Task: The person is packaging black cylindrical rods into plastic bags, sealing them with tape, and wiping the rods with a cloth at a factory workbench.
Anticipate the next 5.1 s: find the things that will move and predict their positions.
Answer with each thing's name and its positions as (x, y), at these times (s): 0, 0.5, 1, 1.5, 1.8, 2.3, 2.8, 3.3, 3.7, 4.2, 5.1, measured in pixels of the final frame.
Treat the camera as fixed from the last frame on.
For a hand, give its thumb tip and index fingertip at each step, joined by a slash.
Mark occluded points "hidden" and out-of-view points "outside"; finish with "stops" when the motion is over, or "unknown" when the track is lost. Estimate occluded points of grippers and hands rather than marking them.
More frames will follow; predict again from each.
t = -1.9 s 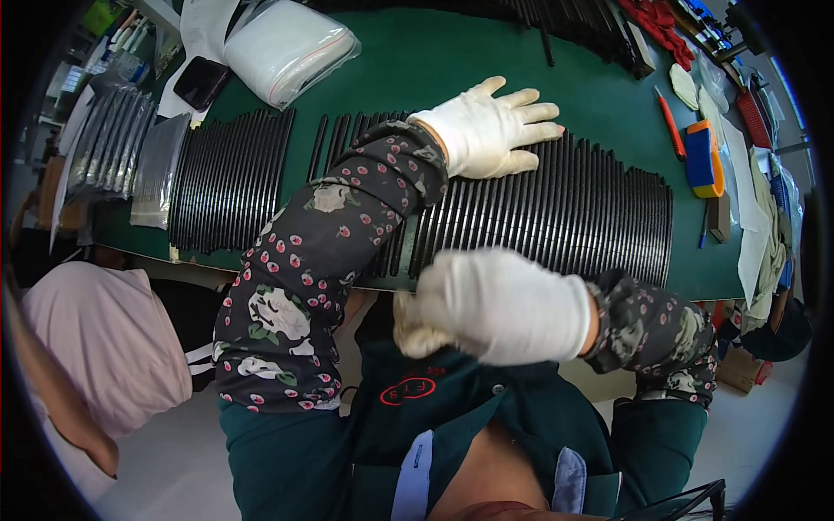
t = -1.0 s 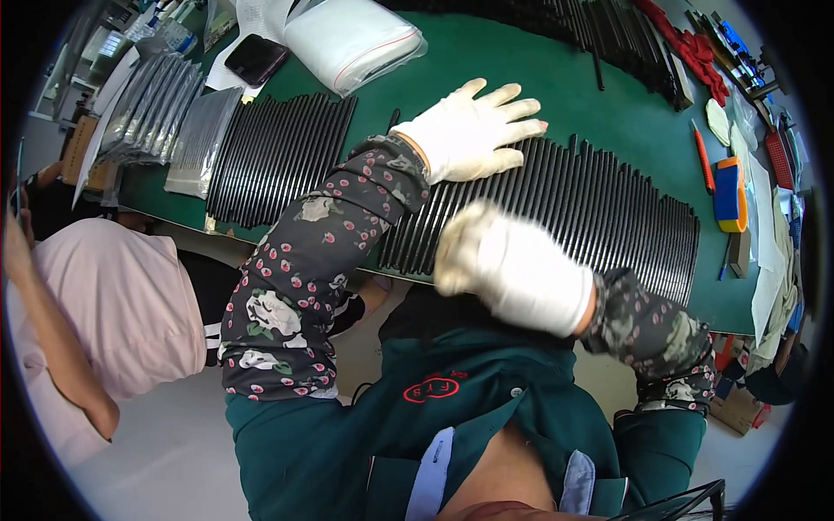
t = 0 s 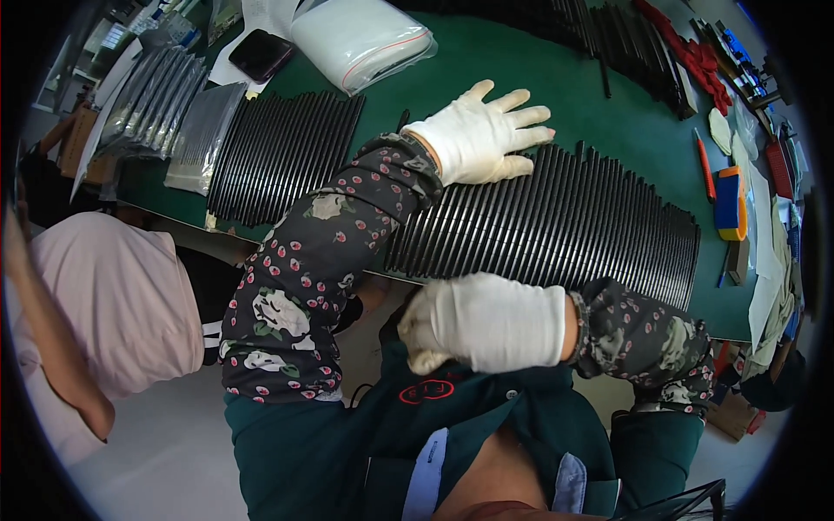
beige wiping cloth: (420, 336) (658, 224) (667, 232) (636, 211) (631, 216) (605, 213) (410, 322) (367, 225) (372, 246) (514, 202) (337, 252)
row of black rods: (521, 219) (537, 225) (555, 225) (544, 234) (506, 216) (474, 219) (495, 215) (506, 205) (514, 196) (464, 210) (491, 178)
left hand: (522, 169)/(545, 131) (459, 317)/(510, 217) (488, 323)/(533, 228) (513, 312)/(545, 226) (421, 227)/(410, 137) (421, 173)/(447, 115) (438, 175)/(468, 134) unknown
right hand: (427, 359)/(423, 340) (668, 216)/(662, 187) (679, 225)/(674, 198) (645, 203)/(639, 176) (638, 212)/(632, 184) (611, 208)/(604, 179) (413, 357)/(412, 343) (398, 235)/(373, 217) (379, 272)/(363, 246) (521, 208)/(511, 183) (356, 272)/(346, 248)

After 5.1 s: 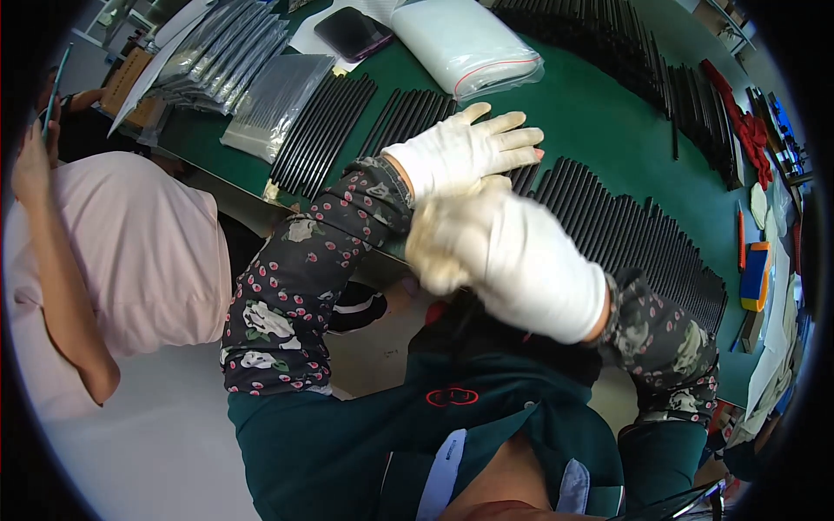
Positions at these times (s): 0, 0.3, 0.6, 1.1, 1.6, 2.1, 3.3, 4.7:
beige wiping cloth: (433, 250) (480, 219) (667, 226) (653, 239) (651, 239) (641, 221) (453, 232) (646, 196)
row of black rods: (580, 215) (614, 227) (572, 247) (572, 251) (578, 245) (503, 197) (483, 172) (504, 232)
left hand: (501, 185)/(534, 152) (499, 180)/(534, 148) (491, 275)/(533, 180) (434, 332)/(489, 254) (483, 338)/(542, 288) (467, 355)/(519, 314) (475, 340)/(510, 301) (524, 219)/(554, 194)
right hand: (448, 275)/(443, 249) (493, 231)/(490, 208) (670, 232)/(674, 209) (653, 251)/(657, 228) (651, 253)/(654, 233) (638, 234)/(646, 213) (476, 211)/(474, 203) (647, 201)/(653, 182)

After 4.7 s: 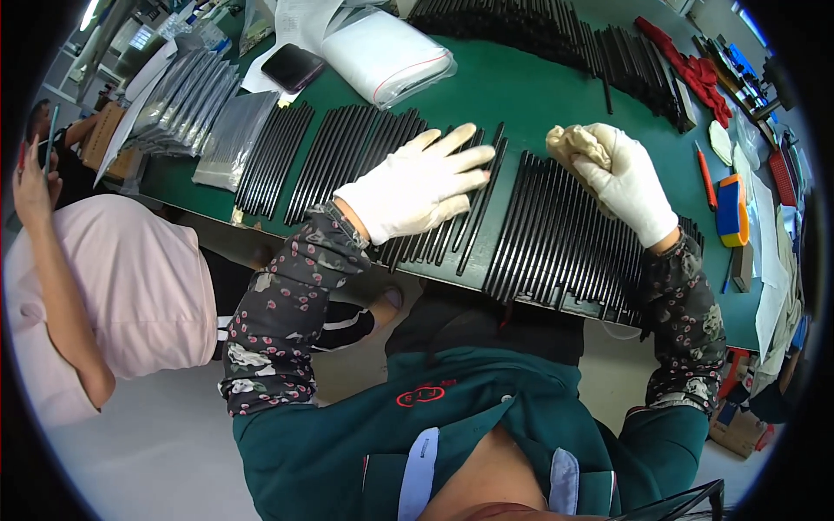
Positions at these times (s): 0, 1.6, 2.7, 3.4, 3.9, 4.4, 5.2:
beige wiping cloth: (577, 152) (416, 339) (607, 226) (620, 223) (545, 254) (462, 323) (521, 352)
row of black rods: (437, 215) (432, 221) (429, 187) (516, 256) (474, 238) (480, 237) (483, 236)
left hand: (460, 202)/(484, 173) (469, 198)/(497, 166) (409, 326)/(452, 214) (540, 247)/(573, 200) (520, 214)/(550, 177) (521, 210)/(554, 177) (517, 218)/(550, 179)
right hand: (579, 157)/(581, 138) (443, 338)/(420, 320) (610, 267)/(608, 218) (629, 244)/(626, 208) (566, 274)/(557, 243) (481, 340)/(462, 319) (542, 357)/(529, 329)

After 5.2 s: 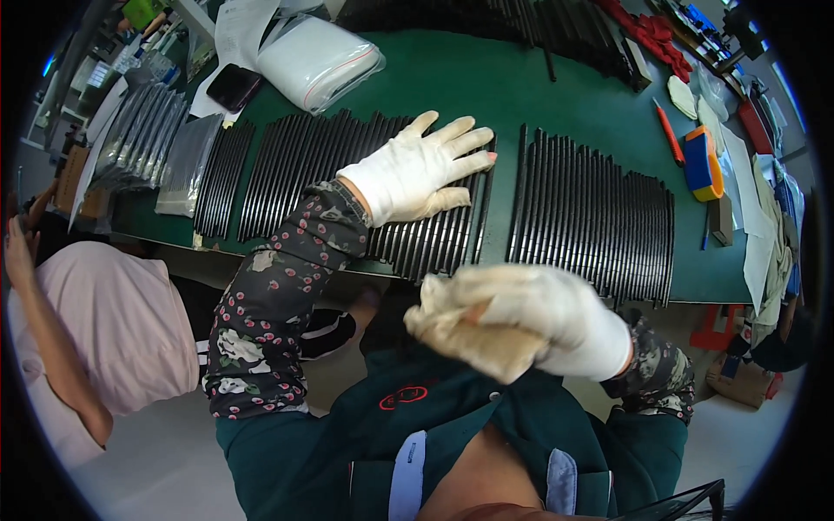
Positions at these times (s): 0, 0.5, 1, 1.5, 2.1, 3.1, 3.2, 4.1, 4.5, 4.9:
beige wiping cloth: (472, 339) (595, 212) (502, 255) (476, 354) (450, 357) (512, 229) (481, 263) (652, 203) (566, 220) (538, 227)
row of black rods: (430, 224) (470, 205) (446, 219) (458, 226) (459, 224) (444, 228) (436, 227) (498, 208) (489, 229) (466, 227)
left hand: (463, 200)/(492, 156) (490, 242)/(524, 193) (505, 191)/(534, 159) (506, 193)/(534, 160) (506, 194)/(536, 160) (502, 188)/(531, 152) (504, 189)/(534, 153) (568, 246)/(597, 206) (542, 191)/(569, 156) (541, 191)/(565, 156)
right hand: (497, 341)/(475, 314) (629, 215)/(610, 183) (525, 290)/(502, 271) (502, 346)/(475, 330) (489, 357)/(458, 346) (525, 283)/(502, 258) (509, 306)/(482, 295) (681, 224)/(672, 192) (579, 259)/(576, 227) (562, 275)/(547, 254)

